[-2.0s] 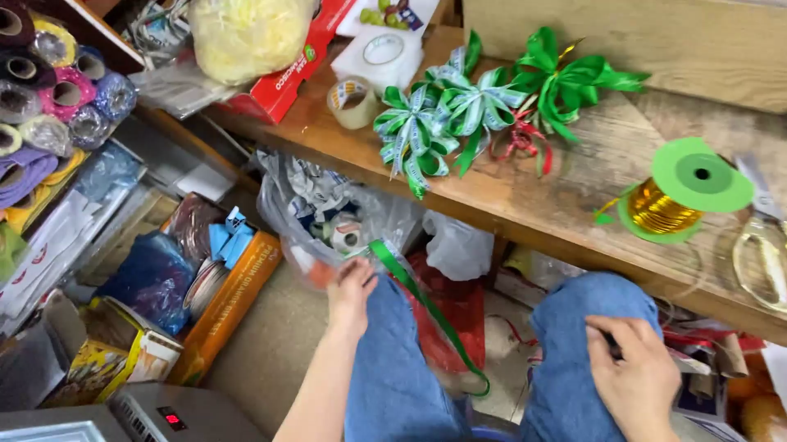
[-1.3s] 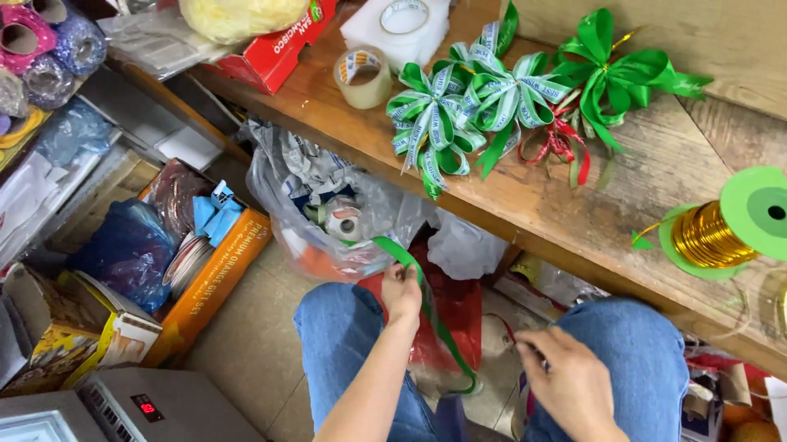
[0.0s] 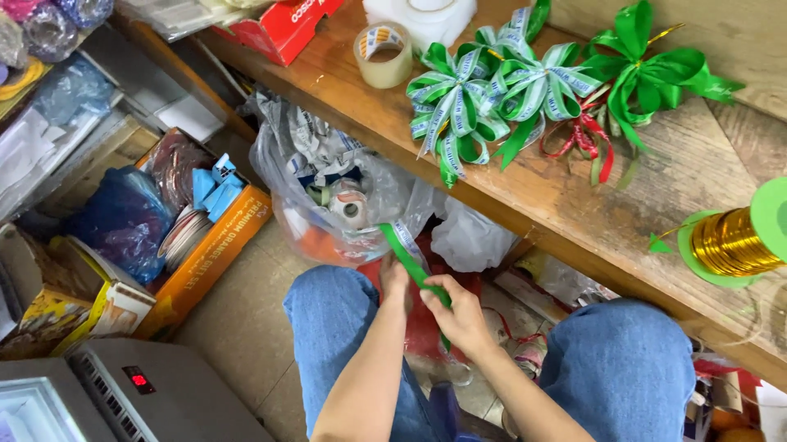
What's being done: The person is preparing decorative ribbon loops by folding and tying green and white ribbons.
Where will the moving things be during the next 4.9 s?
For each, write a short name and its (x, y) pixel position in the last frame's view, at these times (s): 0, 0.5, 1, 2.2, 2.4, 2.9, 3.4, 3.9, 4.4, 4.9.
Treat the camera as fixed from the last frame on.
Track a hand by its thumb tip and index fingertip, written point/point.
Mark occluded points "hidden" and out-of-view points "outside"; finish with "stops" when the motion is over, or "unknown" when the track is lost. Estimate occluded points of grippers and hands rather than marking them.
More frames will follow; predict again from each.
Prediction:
green and white printed ribbon pair: (421, 275) (418, 262) (432, 267) hidden (651, 396) (538, 391) outside (643, 440) (652, 415) (670, 412)
right hand: (425, 295)/(423, 282) (430, 281)/(442, 250) (423, 301)/(441, 255) unknown

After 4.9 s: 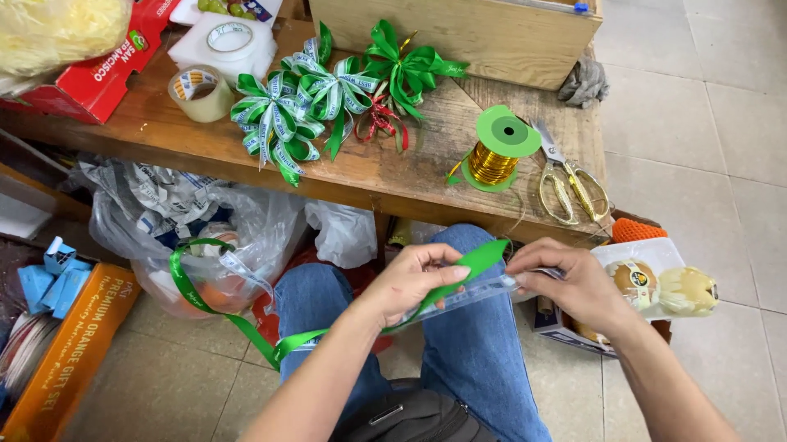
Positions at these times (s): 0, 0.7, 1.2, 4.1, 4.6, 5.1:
green and white printed ribbon pair: (473, 270) (511, 261) (515, 246) outside outside outside
left hand: (468, 277)/(471, 272) (503, 273)/(504, 269) (498, 259)/(497, 236) (499, 39)/(505, 4) (532, 84)/(477, 46) (534, 89)/(493, 25)
right hand: (514, 282)/(505, 272) (555, 256)/(532, 234) (550, 235)/(547, 227) unknown

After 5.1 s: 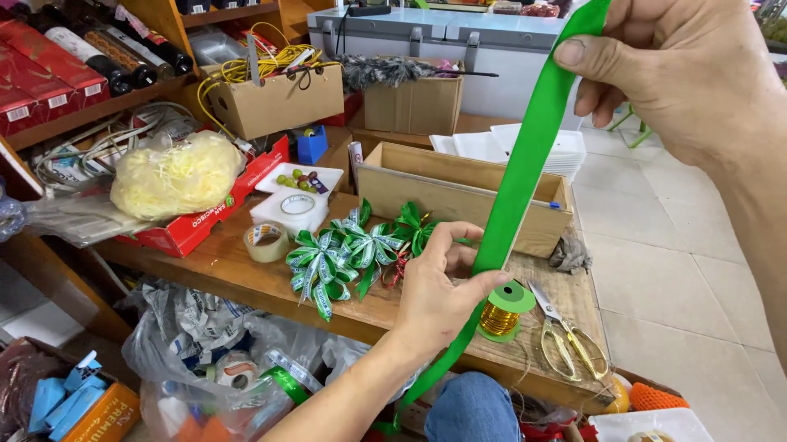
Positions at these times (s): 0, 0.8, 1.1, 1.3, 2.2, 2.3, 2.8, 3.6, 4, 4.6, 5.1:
green and white printed ribbon pair: (508, 215) (514, 215) (517, 224) (514, 229) (469, 313) (467, 313) (465, 288) (487, 285) (491, 290) (488, 293) (483, 326)
left hand: (509, 278)/(483, 239) (500, 288)/(471, 248) (502, 308)/(498, 291) (500, 310)/(502, 289) (463, 266)/(466, 266) (461, 266)/(464, 263) (470, 287)/(472, 273) (473, 320)/(462, 303) (475, 330)/(472, 319) (481, 337)/(471, 322) (468, 332)/(472, 318)
right hand: (559, 50)/(571, 47) (573, 62)/(577, 58) (576, 64)/(582, 65) (558, 94)/(562, 95) (509, 407)/(491, 394) (504, 420)/(486, 404) (500, 313)/(490, 295) (515, 274)/(516, 282) (532, 276)/(536, 290) (525, 287)/(524, 294) (483, 319)/(481, 326)

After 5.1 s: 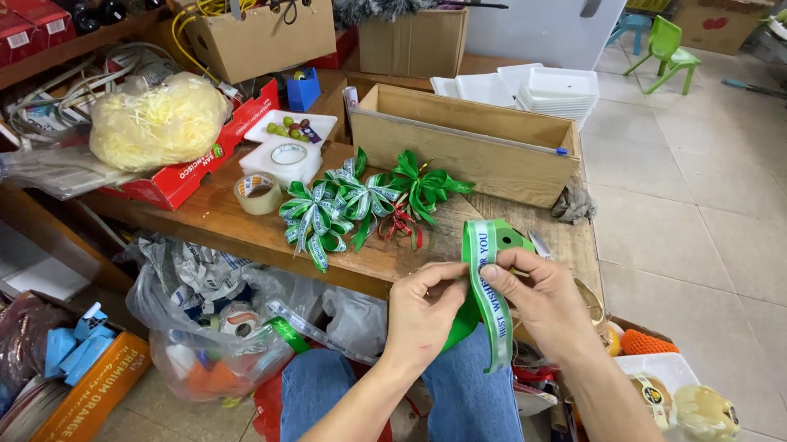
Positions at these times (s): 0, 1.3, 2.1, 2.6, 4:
green and white printed ribbon pair: (484, 276) (457, 276) (458, 278) (467, 277) (434, 322)
left hand: (468, 282)/(474, 269) (457, 274)/(462, 272) (459, 274)/(461, 265) (464, 279)/(460, 257) (431, 335)/(425, 330)
right hand: (485, 269)/(482, 277) (465, 298)/(467, 305) (459, 299)/(452, 288) (465, 295)/(458, 292) (438, 335)/(438, 331)

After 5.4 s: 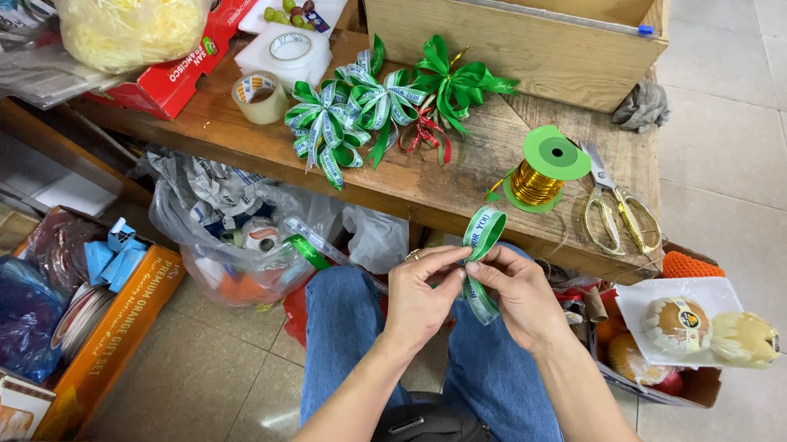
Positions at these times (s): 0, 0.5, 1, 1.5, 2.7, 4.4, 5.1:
green and white printed ribbon pair: (477, 255) (479, 258) (475, 279) (509, 251) (676, 284) (97, 126) (747, 135)
left hand: (462, 272)/(469, 248) (462, 275)/(464, 245) (463, 242)/(471, 217) (460, 268)/(458, 235) (529, 267)/(531, 259) (388, 151)/(390, 148) (458, 245)/(457, 256)
right hand: (465, 263)/(468, 261) (468, 270)/(477, 273) (471, 296)/(474, 298) (509, 265)/(502, 260) (726, 267)/(713, 253) unknown

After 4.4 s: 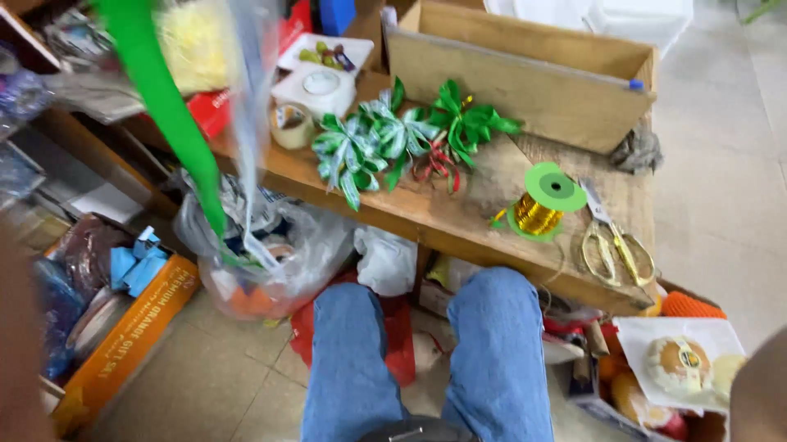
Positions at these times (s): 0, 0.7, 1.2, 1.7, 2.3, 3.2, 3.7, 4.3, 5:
green and white printed ribbon pair: (197, 141) (702, 177) (503, 268) (463, 380) (483, 383) (470, 324) (464, 327) (476, 324) (475, 334)
left hand: (411, 175)/(413, 172) (465, 260)/(463, 270) (524, 251)/(514, 255) (443, 280)/(427, 308) (488, 329)/(490, 334) (451, 285)/(440, 276) (446, 299)/(447, 292) (403, 278)/(403, 270) (422, 288)/(415, 274)

